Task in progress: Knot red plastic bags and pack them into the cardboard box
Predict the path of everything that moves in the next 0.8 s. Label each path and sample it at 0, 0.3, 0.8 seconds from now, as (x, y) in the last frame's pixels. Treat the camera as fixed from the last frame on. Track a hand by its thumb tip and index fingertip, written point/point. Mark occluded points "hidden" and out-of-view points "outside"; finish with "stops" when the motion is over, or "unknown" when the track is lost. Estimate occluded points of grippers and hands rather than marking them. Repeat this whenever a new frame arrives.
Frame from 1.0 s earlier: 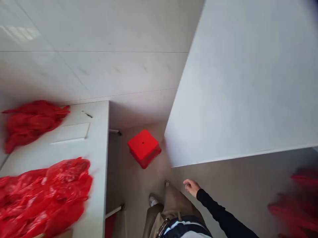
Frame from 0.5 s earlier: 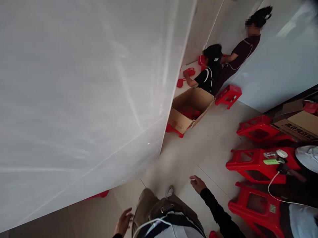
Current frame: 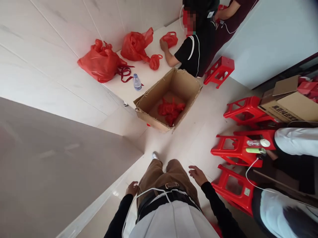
left hand: (141, 179)/(140, 179) (149, 148)/(149, 150) (167, 120)/(167, 126)
right hand: (188, 169)/(189, 168) (190, 125)/(190, 124) (175, 105)/(175, 104)

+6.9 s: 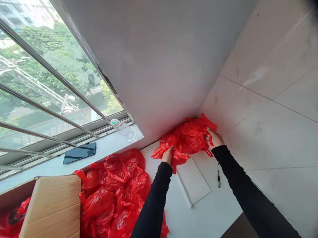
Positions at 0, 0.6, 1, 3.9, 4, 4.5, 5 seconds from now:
bunch of knotted red plastic bags: hidden (167, 149) (169, 158) (174, 164) stops

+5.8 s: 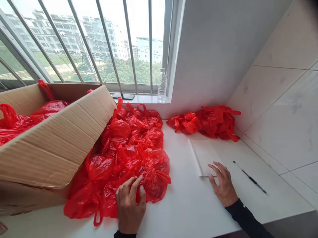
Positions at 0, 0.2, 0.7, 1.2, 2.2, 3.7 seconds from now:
small filled red plastic bag: hidden hidden (175, 121) (177, 147) hidden (192, 180)
left hand: (141, 186)/(142, 178) (140, 185)/(141, 177) (138, 188)/(140, 180) (138, 189)/(142, 180) (136, 195)/(138, 181) (180, 185)/(189, 181)
right hand: (210, 174)/(209, 165) (191, 157)/(191, 149) (168, 122)/(170, 120) (190, 141)/(188, 141) unknown

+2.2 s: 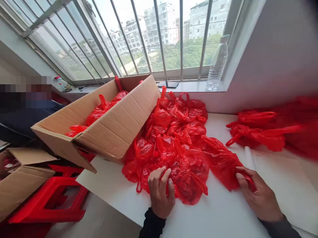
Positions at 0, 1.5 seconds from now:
left hand: (172, 181)/(176, 171) (227, 204)/(244, 209)

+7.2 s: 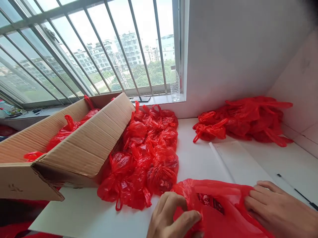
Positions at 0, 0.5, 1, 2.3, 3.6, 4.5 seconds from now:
small filled red plastic bag: hidden hidden (219, 218) (209, 211) (209, 207) (199, 209)

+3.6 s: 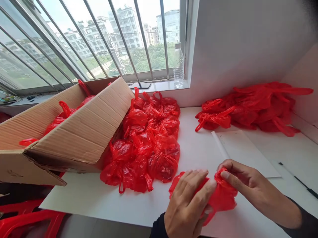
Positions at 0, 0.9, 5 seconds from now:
small filled red plastic bag: (211, 193) (198, 193) (131, 121)
left hand: (207, 211)/(213, 184) (198, 203)/(198, 179) (134, 130)/(130, 127)
right hand: (223, 171)/(222, 180) (211, 200)/(206, 194) unknown

